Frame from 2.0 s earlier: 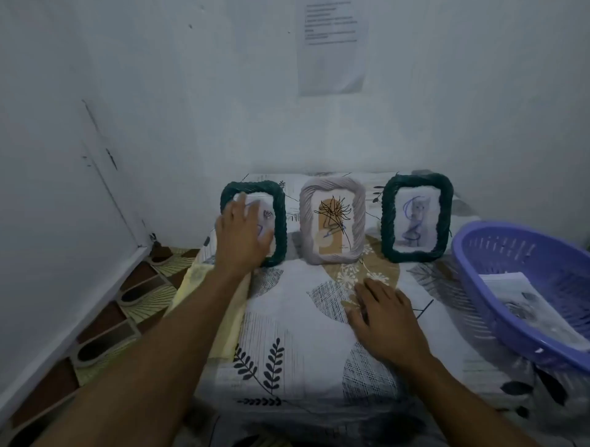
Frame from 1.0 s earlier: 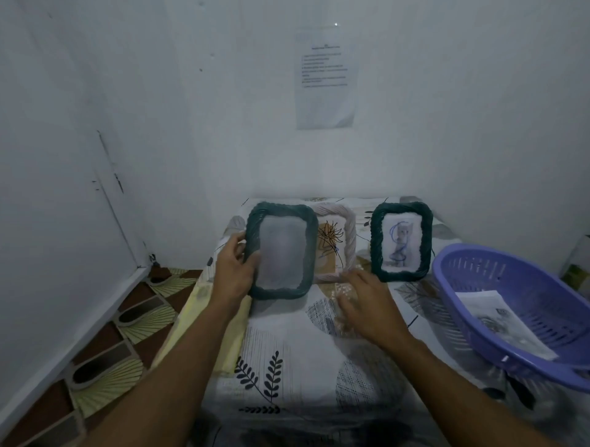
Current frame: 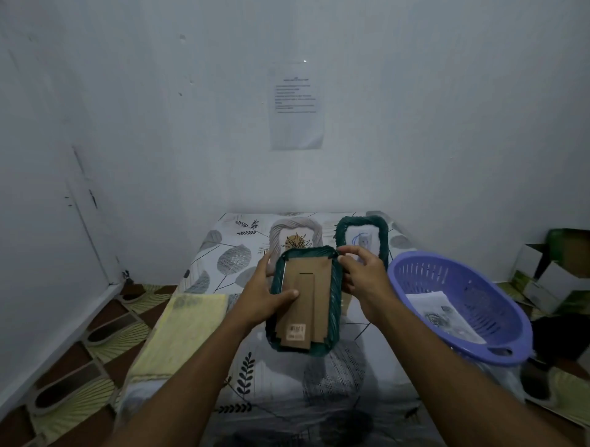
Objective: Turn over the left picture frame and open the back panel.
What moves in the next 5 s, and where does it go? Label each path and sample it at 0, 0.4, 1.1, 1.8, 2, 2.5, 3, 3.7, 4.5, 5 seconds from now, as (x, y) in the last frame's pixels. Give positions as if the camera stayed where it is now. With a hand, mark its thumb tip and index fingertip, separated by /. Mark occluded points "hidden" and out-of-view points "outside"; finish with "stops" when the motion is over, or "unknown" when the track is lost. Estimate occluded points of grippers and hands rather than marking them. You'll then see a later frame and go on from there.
green woven picture frame: (305, 300) (309, 324) (310, 327) (316, 323) (314, 322) (315, 300) (317, 304) (317, 306) (342, 333) (342, 334)
brown cardboard back panel: (305, 300) (309, 324) (310, 326) (315, 321) (313, 320) (315, 299) (317, 304) (317, 306) (344, 331) (345, 330)
left hand: (301, 289)/(272, 250) (286, 278)/(281, 277) (275, 290)/(278, 275) (281, 306)/(286, 295) (279, 305)/(285, 294) (305, 323)/(284, 280) (298, 328)/(287, 285) (291, 331)/(286, 288) (323, 327)/(317, 314) (340, 325)/(331, 319)
right hand: (340, 257)/(335, 252) (332, 277)/(333, 274) (338, 288)/(336, 278) (345, 283)/(342, 274) (344, 281)/(341, 272) (340, 309)/(347, 289) (342, 334)/(352, 296) (350, 336)/(351, 299) (377, 330)/(375, 340) (370, 326)/(363, 320)

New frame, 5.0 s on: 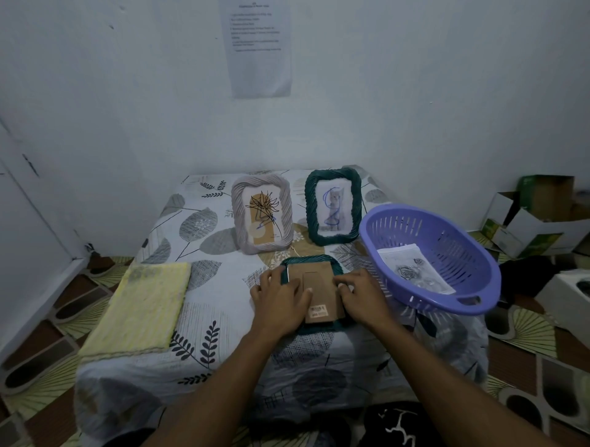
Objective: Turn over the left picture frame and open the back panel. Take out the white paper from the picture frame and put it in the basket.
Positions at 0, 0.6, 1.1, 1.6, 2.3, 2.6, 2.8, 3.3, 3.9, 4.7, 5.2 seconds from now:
brown cardboard back panel: (313, 291) (316, 285) (317, 287) (273, 281) (241, 298) (232, 297) (227, 298) stops
white paper with faint sketch: hidden hidden hidden (303, 292) (303, 292) (303, 292) (303, 292) (301, 293) (306, 281) (375, 277) (380, 284)
left hand: (308, 286)/(301, 279) (315, 277)/(309, 269) (295, 276)/(299, 260) (249, 279)/(251, 257) (252, 294)/(249, 286) (242, 294)/(239, 284) (261, 288)/(254, 280) (296, 293)/(285, 270) (288, 278)/(287, 271) (349, 273)/(350, 272) (357, 280)/(363, 282)
right hand: (341, 284)/(334, 279) (343, 280)/(335, 274) (345, 280)/(334, 273) (323, 280)/(320, 269) (313, 286)/(314, 274) (309, 287)/(309, 274) (311, 284)/(311, 272) (329, 285)/(326, 276) (323, 267)/(318, 255) (384, 251)/(386, 239) (370, 262)/(375, 247)

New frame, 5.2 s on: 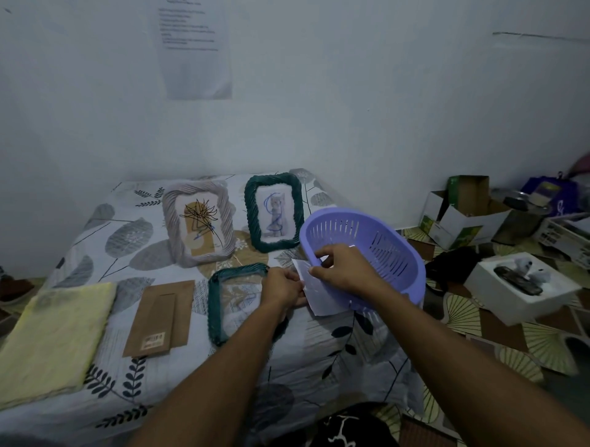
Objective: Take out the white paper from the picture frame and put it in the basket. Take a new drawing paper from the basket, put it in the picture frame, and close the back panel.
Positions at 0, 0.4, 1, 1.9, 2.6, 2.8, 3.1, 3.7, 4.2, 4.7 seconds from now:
white paper with gray drawing: hidden (354, 274) (348, 271) (241, 287) (231, 306) (230, 306) (227, 307) (224, 307) (216, 316) (216, 316)
left hand: (299, 286)/(303, 288) (317, 249)/(308, 236) (318, 254)/(301, 235) (228, 279)/(220, 261) (222, 299)/(222, 287) (222, 299)/(222, 287) (223, 300)/(222, 287) (223, 298)/(222, 286) (180, 303)/(162, 300) (173, 297)/(151, 283)
right hand: (308, 267)/(314, 252) (333, 256)/(338, 249) (335, 261)/(344, 267) (265, 269)/(267, 262) (260, 300)/(263, 290) (260, 300)/(263, 289) (260, 299)/(263, 289) (260, 298)/(264, 287) (264, 293)/(267, 284) (260, 290)/(264, 278)

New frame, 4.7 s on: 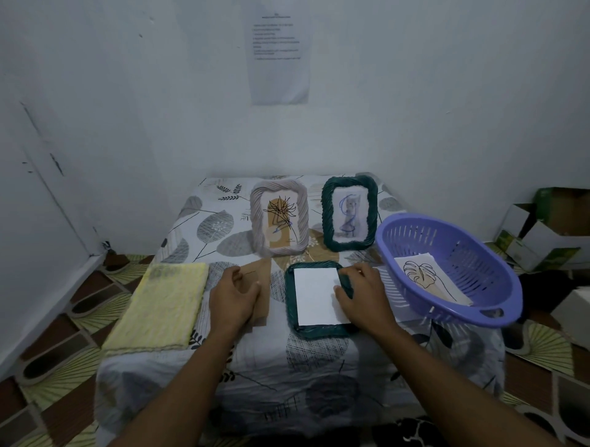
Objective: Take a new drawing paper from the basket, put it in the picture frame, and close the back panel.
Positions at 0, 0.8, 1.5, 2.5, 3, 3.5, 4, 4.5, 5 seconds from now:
brown cardboard back panel: (247, 293) (303, 274) (322, 291) (320, 299) (320, 298) (320, 299) (319, 299) (318, 299) (310, 290)
left hand: (258, 282)/(239, 267) (282, 271)/(282, 256) (304, 289)/(298, 274) (303, 292)/(299, 281) (305, 292)/(300, 281) (303, 292)/(299, 287) (302, 292)/(297, 273) (302, 292)/(297, 288) (291, 304)/(286, 300)
right hand: (336, 286)/(339, 275) (328, 263)/(324, 253) (343, 276)/(341, 262) (333, 287)/(338, 288) (334, 285)/(337, 282) (333, 287)/(333, 278) (334, 286)/(334, 280) (336, 285)/(334, 280) (340, 297)/(338, 294)

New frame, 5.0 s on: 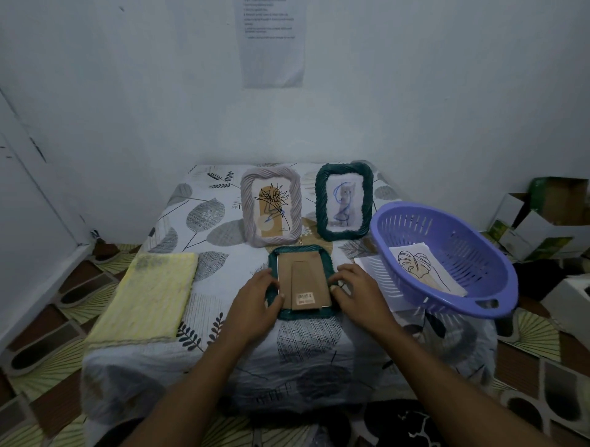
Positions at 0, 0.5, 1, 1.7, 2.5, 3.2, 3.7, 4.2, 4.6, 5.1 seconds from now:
left hand: (282, 294)/(278, 290) (286, 313)/(280, 307) (286, 310)/(281, 298) (287, 312)/(281, 299) (287, 313)/(276, 294) (286, 315)/(278, 307) (285, 315)/(278, 303) (286, 313)/(281, 302) (286, 314)/(281, 303) (306, 274)/(295, 264)
right hand: (333, 287)/(331, 284) (334, 311)/(338, 308) (332, 310)/(333, 302) (332, 311)/(326, 300) (332, 311)/(328, 307) (333, 306)/(327, 291) (333, 306)/(328, 291) (333, 307)/(327, 293) (333, 314)/(335, 312) (348, 272)/(340, 266)

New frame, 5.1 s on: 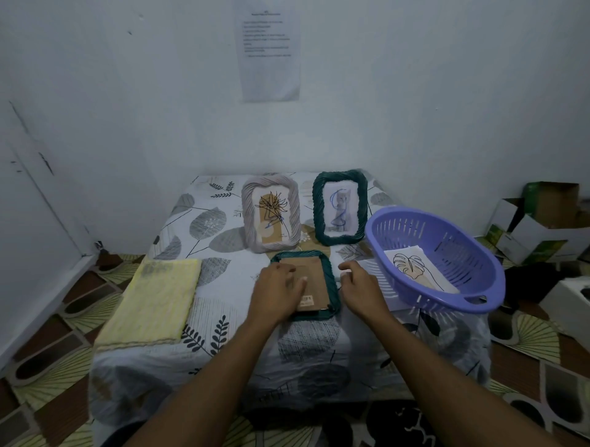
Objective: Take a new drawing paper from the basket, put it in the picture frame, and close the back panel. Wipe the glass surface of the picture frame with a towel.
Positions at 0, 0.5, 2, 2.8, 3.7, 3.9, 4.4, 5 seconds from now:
green woven picture frame: (305, 285) (294, 262) (264, 286) (273, 284) (289, 278) (278, 282) (278, 276) (297, 263)
brown cardboard back panel: (307, 283) (295, 254) hidden hidden hidden hidden hidden hidden
white paper with gray drawing: hidden hidden (262, 283) (270, 282) (296, 269) (288, 277) (287, 272) (305, 260)
yellow towel: (153, 302) (153, 302) (156, 302) (171, 293) (233, 278) (227, 274) (227, 270) (256, 265)
left hand: (304, 276)/(294, 267) (315, 258)/(300, 245) (174, 286)/(158, 266) (186, 242)/(203, 248) (290, 316)/(288, 273) (285, 281)/(277, 245) (284, 281)/(272, 245) (299, 323)/(297, 280)
right hand: (345, 273)/(338, 269) (337, 242)/(324, 237) (282, 262)/(281, 257) (292, 259)/(290, 255) (312, 256)/(307, 250) (302, 261)/(293, 250) (302, 256)/(295, 246) (322, 245)/(316, 237)

